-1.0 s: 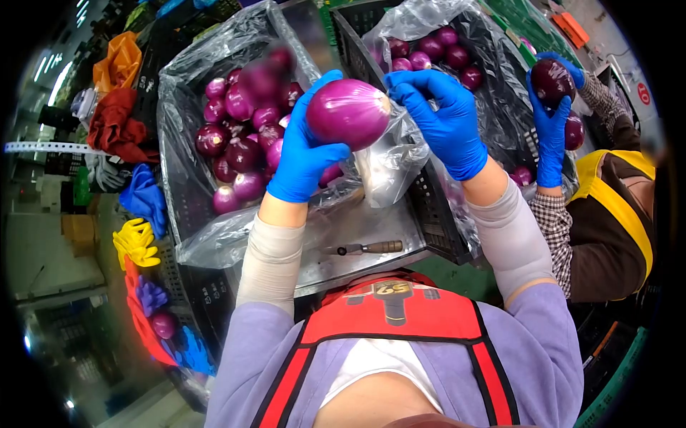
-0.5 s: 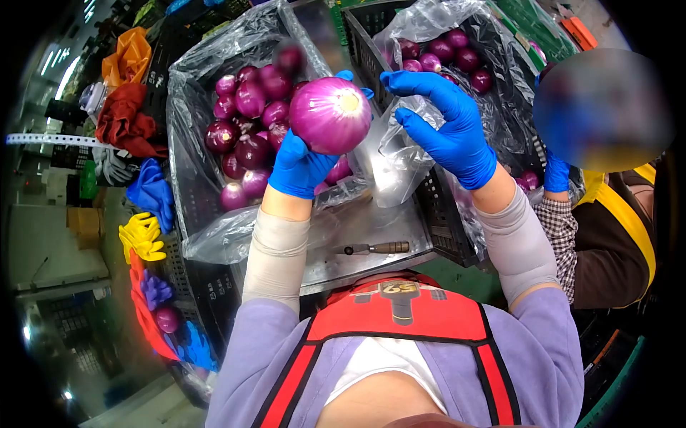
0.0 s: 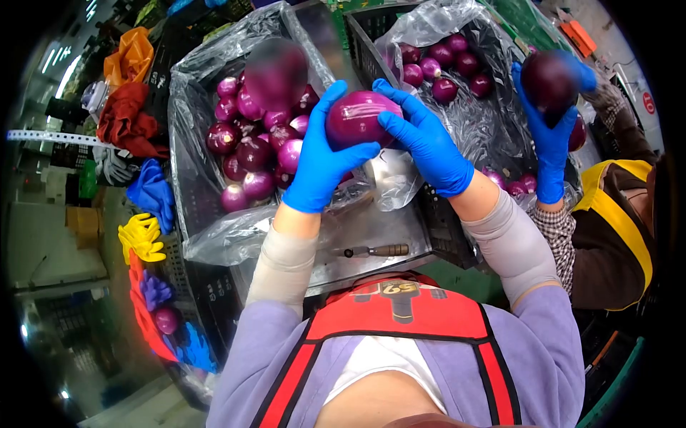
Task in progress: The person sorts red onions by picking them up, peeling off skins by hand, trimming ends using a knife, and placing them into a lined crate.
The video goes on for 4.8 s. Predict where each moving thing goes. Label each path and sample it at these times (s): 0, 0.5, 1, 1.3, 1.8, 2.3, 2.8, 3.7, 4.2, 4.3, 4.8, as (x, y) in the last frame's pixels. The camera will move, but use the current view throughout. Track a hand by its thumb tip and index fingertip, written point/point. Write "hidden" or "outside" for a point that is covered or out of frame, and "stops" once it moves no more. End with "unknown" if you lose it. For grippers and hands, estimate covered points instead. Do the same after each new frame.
large glossy purple onion: (362, 121) (383, 123) (328, 103) (232, 102) (218, 165) (224, 173) (229, 181) stops
large glossy purple onion: hidden hidden hidden hidden hidden hidden hidden (449, 69) (417, 109) (407, 119) (494, 113)
large dark red onion: (549, 82) (549, 82) (549, 82) (549, 82) (549, 82) (549, 82) (549, 82) (549, 82) (549, 82) (549, 82) (494, 102)
left hand: (378, 150)/(339, 86) (389, 164)/(344, 99) (356, 137)/(304, 77) (251, 106)/(219, 95) (228, 169)/(207, 158) (233, 174)/(217, 158) (229, 164)/(221, 156) (217, 134)/(201, 118) (361, 145)/(337, 98) (367, 145)/(344, 97) (372, 86)/(348, 52)
right hand: (385, 116)/(379, 88) (416, 100)/(366, 101) (421, 79)/(382, 93) (444, 80)/(437, 84) (429, 130)/(429, 128) (422, 130)/(426, 118) (410, 101)/(411, 88) (461, 69)/(453, 65) (436, 124)/(426, 93) (420, 140)/(421, 98) (454, 169)/(527, 108)

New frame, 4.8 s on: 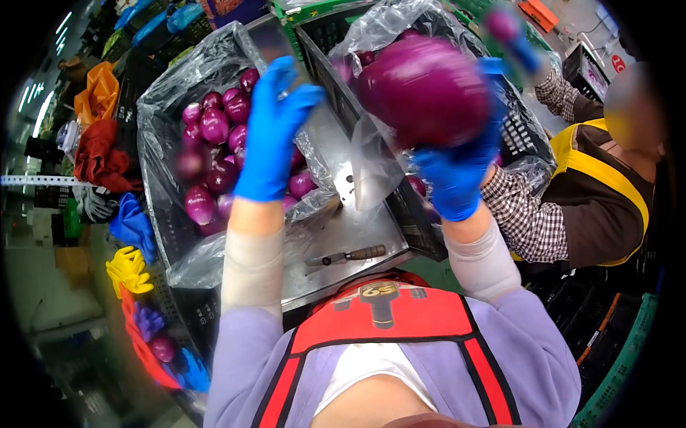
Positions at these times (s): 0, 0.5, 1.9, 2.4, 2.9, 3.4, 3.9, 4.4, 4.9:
large glossy purple onion: (426, 92) (488, 74) (229, 88) (230, 114) (291, 140) (281, 175) (262, 201) (263, 222) (231, 239)
large dark red onion: (424, 88) (378, 109) (234, 149) (245, 139) (240, 123) stops
left hand: (310, 92)/(288, 64) (381, 105)/(377, 84) (227, 132)/(228, 139) (217, 127)/(230, 121) (222, 131)/(232, 123) (285, 211)/(269, 131) (305, 229)/(225, 176) (223, 241)/(267, 197) (210, 272)/(234, 214)
right hand: (396, 155)/(461, 79) (512, 87)/(485, 72) (221, 96)/(240, 72) (237, 137)/(245, 80) (301, 156)/(307, 111) (313, 196)/(282, 152) (369, 253)/(357, 206) (365, 263)/(354, 244) (363, 261)/(358, 248)

